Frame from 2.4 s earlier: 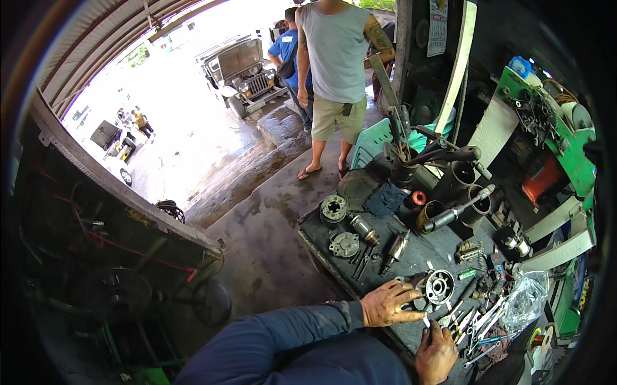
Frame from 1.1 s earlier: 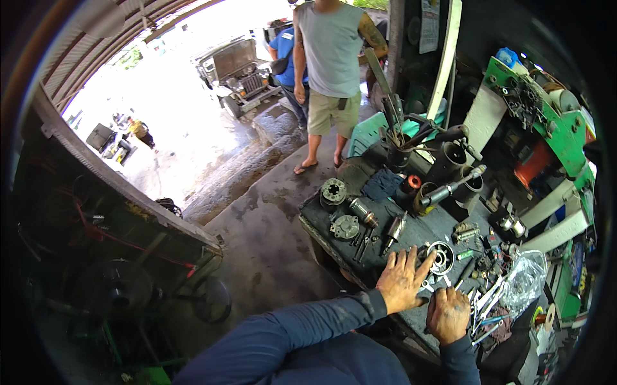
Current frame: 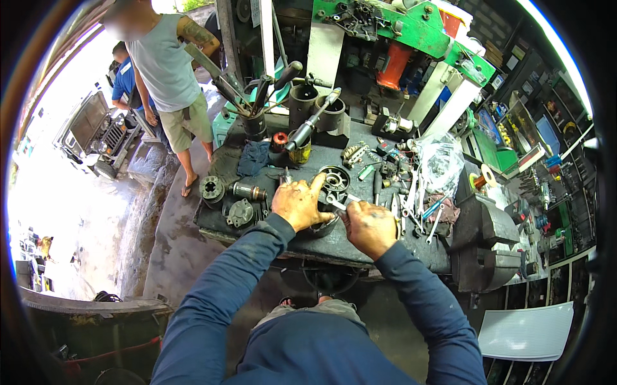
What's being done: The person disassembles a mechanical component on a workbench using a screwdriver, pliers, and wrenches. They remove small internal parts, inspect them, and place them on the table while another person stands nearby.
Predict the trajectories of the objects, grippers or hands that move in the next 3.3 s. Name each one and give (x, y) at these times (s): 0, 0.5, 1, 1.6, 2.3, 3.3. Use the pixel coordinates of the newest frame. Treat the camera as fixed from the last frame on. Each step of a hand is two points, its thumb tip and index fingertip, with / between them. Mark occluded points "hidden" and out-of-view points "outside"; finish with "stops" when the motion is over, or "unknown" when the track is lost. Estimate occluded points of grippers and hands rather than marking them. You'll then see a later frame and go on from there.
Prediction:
small silver wrench: (337, 204) (351, 190) (343, 186) (353, 186) hidden hidden
left hand: (329, 218)/(320, 174) (326, 215)/(314, 180) (331, 207)/(329, 175) (345, 193)/(340, 183) (347, 194)/(341, 182) (342, 197)/(336, 182)
right hand: (344, 213)/(355, 214) (362, 202)/(361, 194) (352, 194)/(354, 192) (363, 186)/(367, 186) (390, 169)/(386, 169) (368, 195)/(369, 188)

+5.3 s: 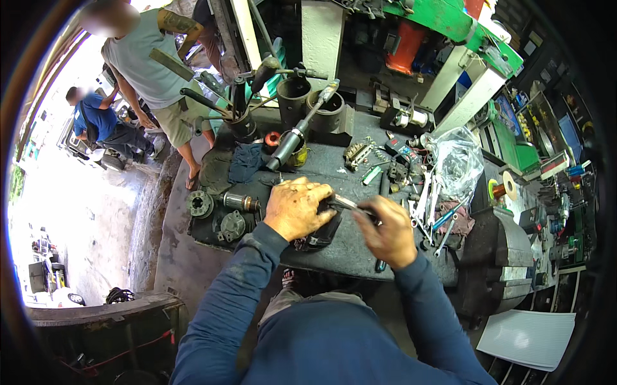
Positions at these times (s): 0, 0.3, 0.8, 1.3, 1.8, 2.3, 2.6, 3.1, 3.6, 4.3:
dark screwdriver: (355, 209) (346, 202) (401, 193) (357, 202) (364, 203) (314, 156) (306, 174) (345, 179) (373, 210) (373, 201)
left hand: (331, 213)/(325, 195) (334, 210)/(329, 191) (332, 213)/(328, 180) (328, 214)/(328, 189) (331, 213)/(326, 193) (328, 210)/(319, 182) (310, 198)/(301, 190) (310, 200)/(301, 195) (326, 200)/(312, 188) (330, 202)/(316, 189)
right hand: (345, 211)/(356, 208) (358, 211)/(358, 206) (377, 193)/(374, 189) (338, 202)/(338, 192) (359, 202)/(359, 203) (302, 167)/(311, 166) (308, 188)/(311, 174) (338, 174)/(334, 177) (366, 220)/(370, 212) (387, 204)/(386, 196)

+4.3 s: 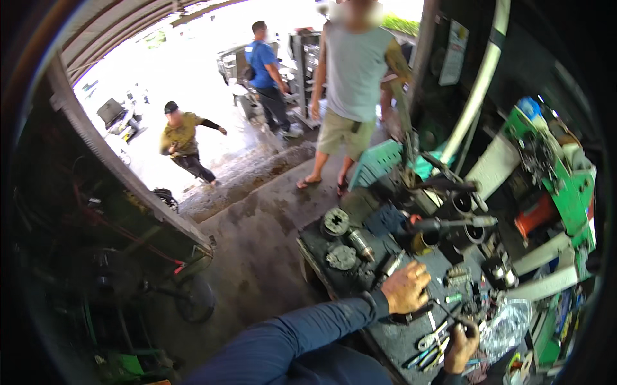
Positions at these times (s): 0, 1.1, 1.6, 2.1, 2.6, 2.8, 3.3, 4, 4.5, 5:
soldering iron: (451, 223) hidden hidden (352, 295) (356, 290) (355, 287) (360, 287) (475, 218) (478, 226) (464, 246)
dark screwdriver: (451, 316) (449, 316) (478, 295) hidden hidden hidden hidden hidden hidden hidden
left hand: (424, 296)/(423, 281) (416, 285)/(415, 273) (412, 283)/(418, 259) (350, 307)/(348, 284) (353, 296)/(350, 284) (352, 294)/(349, 280) (355, 297)/(349, 284) (452, 230)/(447, 216) (459, 242)/(465, 214) (422, 295)/(425, 271)
right hand: (458, 324)/(460, 318) (444, 322)/(446, 311) (473, 298)/(468, 295) (434, 287)/(435, 297) (428, 291)/(429, 292) (427, 289)/(429, 294) (429, 292)/(430, 301) (428, 286)/(428, 295) (424, 284)/(425, 295) (435, 291)/(437, 299)

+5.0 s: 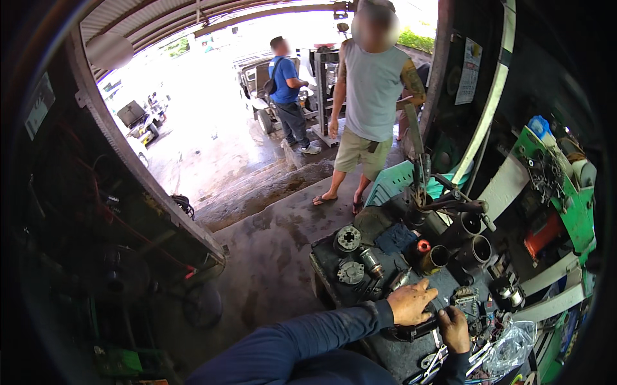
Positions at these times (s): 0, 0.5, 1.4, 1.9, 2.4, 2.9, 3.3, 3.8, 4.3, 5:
soldering iron: (468, 269) (454, 289) stops

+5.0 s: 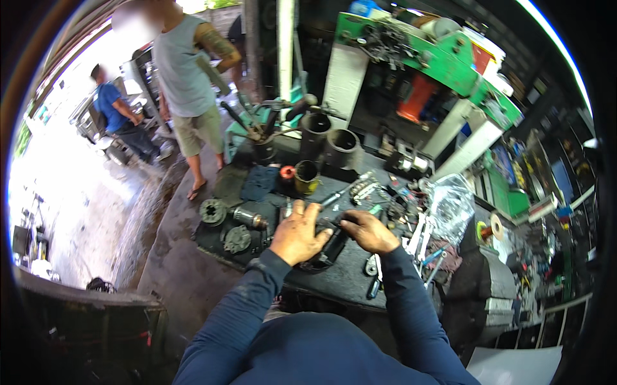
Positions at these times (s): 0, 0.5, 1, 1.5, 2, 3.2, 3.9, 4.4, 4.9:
black starter motor housing: (326, 247) (326, 247) (326, 247) (326, 247) (326, 247) (326, 247) (324, 245) (314, 243) (318, 246)
left hand: (327, 232)/(317, 208) (322, 230)/(312, 206) (322, 229)/(315, 204) (323, 230)/(314, 204) (333, 230)/(320, 204) (334, 229)/(322, 202) (324, 230)/(305, 195) (305, 240)/(290, 204) (309, 235)/(300, 221)
right hand: (339, 222)/(342, 219) (338, 224)/(342, 223) (336, 219)/(333, 216) (335, 219)/(340, 222) (346, 220)/(352, 226) (349, 218)/(351, 221) (370, 215)/(372, 216) (343, 244)/(347, 240) (359, 261)/(361, 260)

